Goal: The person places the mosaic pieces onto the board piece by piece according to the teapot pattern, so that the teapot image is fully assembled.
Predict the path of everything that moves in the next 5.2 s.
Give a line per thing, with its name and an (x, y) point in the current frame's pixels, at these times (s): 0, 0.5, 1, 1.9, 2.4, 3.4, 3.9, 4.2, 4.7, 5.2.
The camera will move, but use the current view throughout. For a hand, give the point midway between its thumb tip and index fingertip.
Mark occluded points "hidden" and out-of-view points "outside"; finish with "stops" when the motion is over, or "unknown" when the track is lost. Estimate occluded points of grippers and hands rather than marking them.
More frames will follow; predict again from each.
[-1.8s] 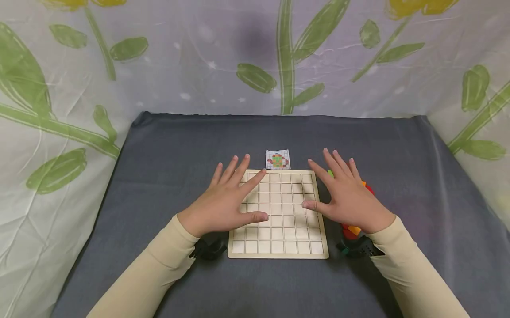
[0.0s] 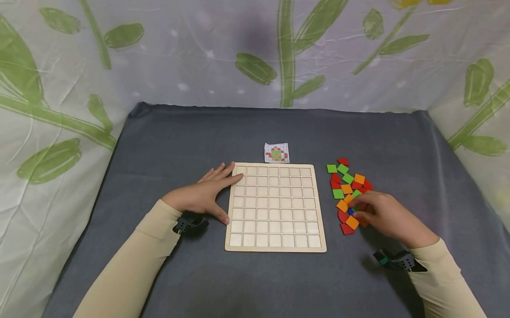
blue semicircle tile: (351, 212) (352, 212) (325, 195) (278, 165) (273, 172) stops
right hand: (342, 212) (341, 213) (335, 200) (273, 167) (267, 172) (273, 170) (270, 174) (271, 174) (286, 179) (324, 187)

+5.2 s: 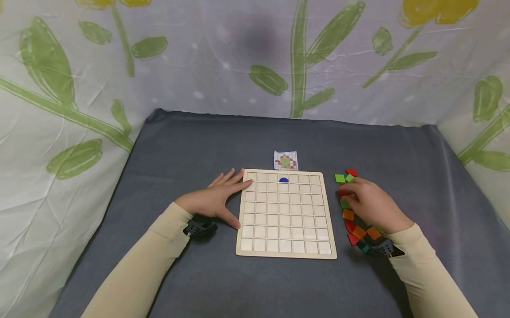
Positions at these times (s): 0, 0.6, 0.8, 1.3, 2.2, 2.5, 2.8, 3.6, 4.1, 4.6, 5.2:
orange square tile: (354, 198) (353, 198) (354, 200) (356, 189) (286, 183) stops
right hand: (332, 195) (340, 199) (342, 201) (345, 194) (280, 184) (277, 186) (277, 184) (278, 186) (305, 184) (329, 187) (332, 198)

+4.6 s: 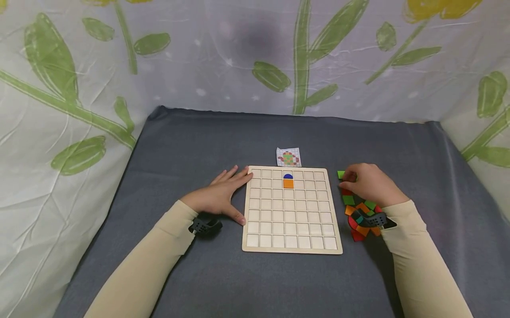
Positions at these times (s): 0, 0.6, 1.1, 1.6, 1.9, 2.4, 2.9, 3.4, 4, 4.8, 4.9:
red quarter-circle tile: (347, 192) (344, 188) (338, 184) (315, 181) (304, 181) (299, 181) stops
right hand: (332, 184) (335, 195) (330, 193) (306, 184) (296, 184) (291, 186) (289, 186) (293, 184) (315, 177) (335, 184) (335, 183)

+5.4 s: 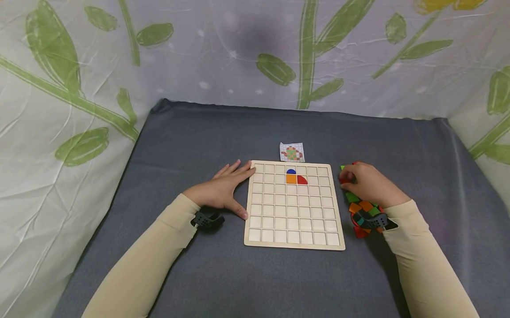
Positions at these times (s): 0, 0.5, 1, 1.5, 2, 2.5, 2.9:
red quarter-circle tile: (345, 179) (342, 179) (302, 175) (283, 177) stops
right hand: (332, 184) (329, 184) (293, 179) (273, 180) (271, 181) (272, 181) (287, 175)

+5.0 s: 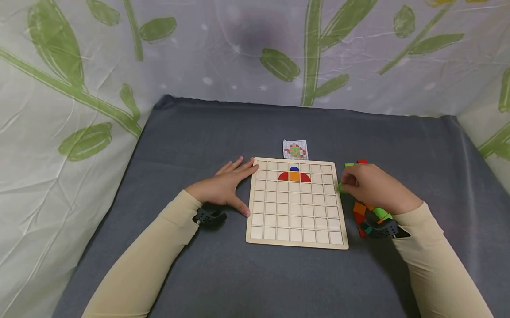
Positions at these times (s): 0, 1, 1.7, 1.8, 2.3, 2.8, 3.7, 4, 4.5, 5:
green square tile: (341, 187) (303, 187) stops
green square tile: (349, 165) (349, 165) (349, 165) (349, 165) (349, 166) (349, 167) (337, 168) (325, 171) (298, 183) (295, 186)
right hand: (333, 189) (299, 191) (299, 192) (299, 192) (321, 176) (342, 168) (332, 172) (320, 178) (294, 188) (288, 190)

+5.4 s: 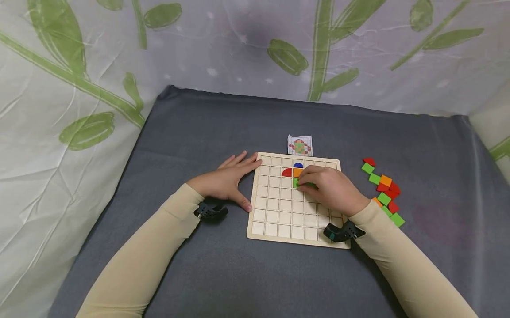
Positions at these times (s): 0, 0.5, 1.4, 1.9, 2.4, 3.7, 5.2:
green square tile: (368, 168) (368, 168) (368, 169) (366, 168) (360, 170) (310, 172) (285, 182)
right hand: (292, 188) (298, 188) (351, 169) (357, 170) (350, 171) (304, 175) (282, 186)

